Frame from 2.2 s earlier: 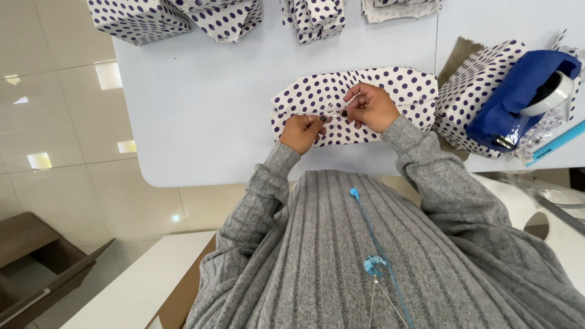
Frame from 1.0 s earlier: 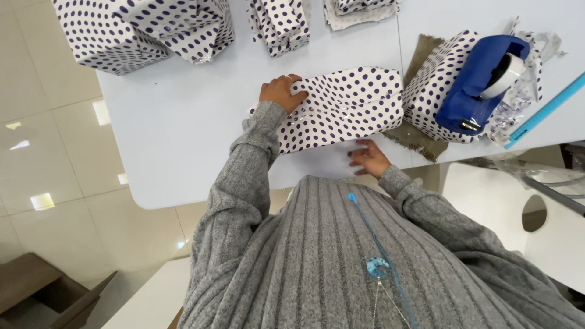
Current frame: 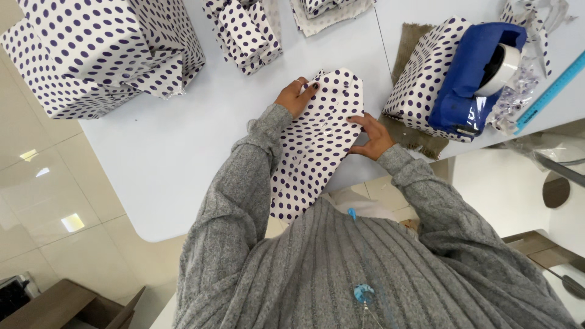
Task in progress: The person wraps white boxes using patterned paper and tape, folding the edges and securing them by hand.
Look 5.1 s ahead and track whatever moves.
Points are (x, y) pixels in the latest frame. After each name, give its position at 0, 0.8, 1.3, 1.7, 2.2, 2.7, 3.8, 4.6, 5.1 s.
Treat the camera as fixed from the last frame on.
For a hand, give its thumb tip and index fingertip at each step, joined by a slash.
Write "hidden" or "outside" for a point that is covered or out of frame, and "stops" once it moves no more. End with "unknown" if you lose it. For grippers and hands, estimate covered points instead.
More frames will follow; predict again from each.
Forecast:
box wrapped in polka-dot paper: (316, 142) (317, 139) (321, 125) (319, 126) (316, 128) (322, 129) (313, 126) (313, 121) (312, 121)
left hand: (318, 84)/(313, 90) (272, 93)/(273, 103) (311, 170)/(283, 125) (309, 155)/(309, 138) (306, 156)/(286, 131) (308, 153)/(303, 116) (304, 140)/(302, 136) (299, 125)/(294, 119) (338, 171)/(329, 129)
right hand: (344, 151)/(349, 117) (347, 105)/(342, 89) (352, 152)/(352, 103) (343, 150)/(333, 134) (337, 137)/(345, 124) (331, 140)/(330, 112) (329, 132)/(331, 126) (324, 121)/(328, 114) (344, 110)/(338, 100)

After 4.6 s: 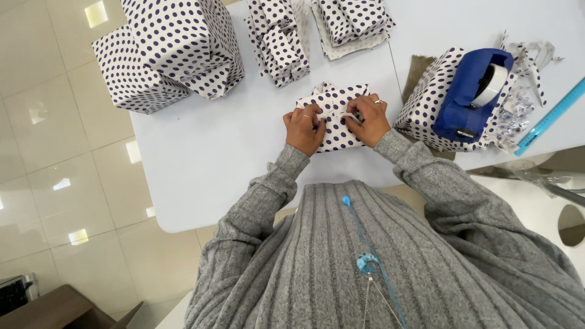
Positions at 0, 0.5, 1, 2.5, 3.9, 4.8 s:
strip of clear tape: hidden hidden hidden (452, 136) (419, 135) (330, 104)
left hand: (323, 121)/(319, 114) (353, 165)/(348, 123) (350, 165)/(348, 123) (348, 163)/(348, 123) (346, 163)/(347, 123) (350, 162)/(352, 120)
right hand: (344, 119)/(348, 113) (362, 108)/(358, 98) (479, 125)/(474, 127) (443, 148)/(443, 149) (421, 132)/(418, 140) (339, 108)/(337, 104)

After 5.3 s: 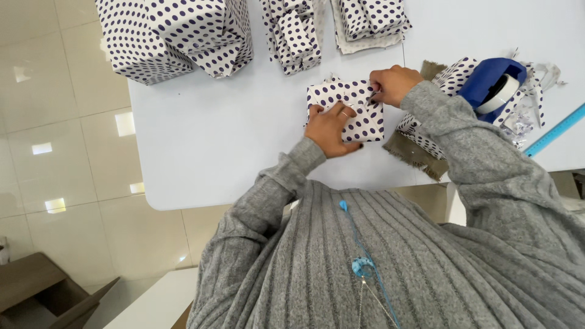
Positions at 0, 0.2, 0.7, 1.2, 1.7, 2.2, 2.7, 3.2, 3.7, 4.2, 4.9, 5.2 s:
box wrapped in polka-dot paper: (346, 111) (345, 114) (343, 119) (344, 167) (344, 156) (338, 154) stops
left hand: (359, 142)/(354, 114) (315, 98)/(306, 93) (285, 135)/(305, 135) (324, 160)/(306, 157) (299, 149)/(305, 148) (320, 185)/(311, 144) (330, 181)/(332, 165) (325, 164)/(316, 152) (328, 166)/(336, 161) (330, 158)/(318, 151) (328, 158)/(326, 159) (324, 156)/(330, 157)
right hand: (372, 99)/(377, 92) (377, 84)/(385, 84) (398, 129)/(383, 133) (353, 157)/(378, 165) (390, 144)/(393, 149) (367, 181)/(369, 138) (354, 183)/(352, 170) (355, 164)/(368, 161) (352, 164)/(358, 137) (349, 167)/(352, 145) (349, 172)/(360, 162) (349, 171)/(358, 162)

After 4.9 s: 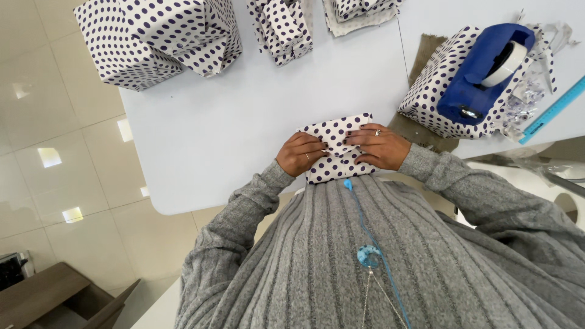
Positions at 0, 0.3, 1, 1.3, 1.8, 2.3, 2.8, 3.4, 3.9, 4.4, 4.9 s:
box wrapped in polka-dot paper: (338, 148) (338, 149) (337, 142) (335, 141) (336, 136) (336, 136) (334, 135) (333, 136) (334, 137) (335, 138) (338, 141)
strip of clear tape: hidden hidden hidden hidden hidden (478, 105) (454, 116) (455, 115) (457, 112) (402, 124) (342, 139)
left hand: (327, 152)/(325, 153) (322, 151)/(329, 151) (333, 169)/(350, 153) (338, 173)/(352, 148) (342, 173)/(352, 146) (342, 177)/(352, 146) (342, 177)/(350, 145) (340, 178)/(349, 146) (341, 179)/(349, 147) (344, 180)/(350, 148) (365, 182)/(356, 149)
right hand: (350, 164)/(361, 152) (350, 163)/(359, 152) (356, 159)/(352, 157) (380, 143)/(387, 139) (483, 100)/(477, 104) (475, 117)/(471, 122) (446, 122)/(448, 125) (445, 122)/(450, 120) (457, 112)/(448, 117) (402, 124)/(398, 127) (343, 146)/(336, 134)

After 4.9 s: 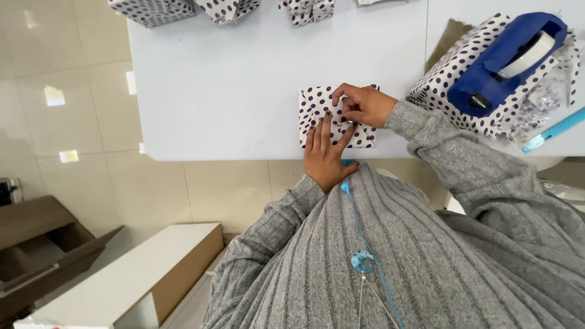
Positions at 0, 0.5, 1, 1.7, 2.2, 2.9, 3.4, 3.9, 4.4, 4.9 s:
box wrapped in polka-dot paper: (338, 117) (338, 112) (336, 109) (318, 114) (230, 85) outside outside stops
box wrapped in polka-dot paper: outside outside outside outside outside outside outside (180, 92) (178, 100) (178, 100)
box wrapped in polka-dot paper: (227, 9) (227, 9) (227, 9) (227, 9) (227, 9) (227, 9) (227, 9) (227, 9) outside (246, 26)
left hand: (357, 161)/(354, 123) (358, 159)/(355, 129) (365, 165)/(349, 122) (282, 147)/(279, 139) (186, 132)/(171, 120) outside outside (162, 140)/(167, 128) outside (197, 15)/outside
right hand: (341, 118)/(336, 104) (345, 120)/(343, 114) (363, 116)/(368, 100) (353, 123)/(351, 106) (236, 105)/(232, 70) outside outside (208, 117)/(217, 91) (259, 19)/outside (271, 30)/outside

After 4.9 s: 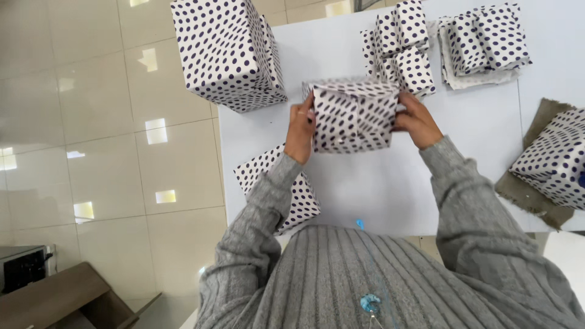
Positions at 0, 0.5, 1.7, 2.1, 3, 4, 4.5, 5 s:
box wrapped in polka-dot paper: (353, 116) (412, 206) (412, 207) (412, 205) (411, 203) (414, 205) (401, 201) (358, 135)
left hand: (316, 115)/(312, 96) (403, 236)/(389, 202) (406, 215)/(408, 216) (413, 223)/(405, 198) (413, 243)/(411, 222) (418, 240)/(409, 215) (382, 205)/(362, 187) (341, 157)/(330, 158)
right hand: (392, 125)/(385, 96) (437, 204)/(449, 173) (427, 221)/(428, 220) (430, 218)/(427, 215) (429, 239)/(425, 218) (446, 220)/(445, 206) (454, 201)/(442, 180) (394, 156)/(398, 154)

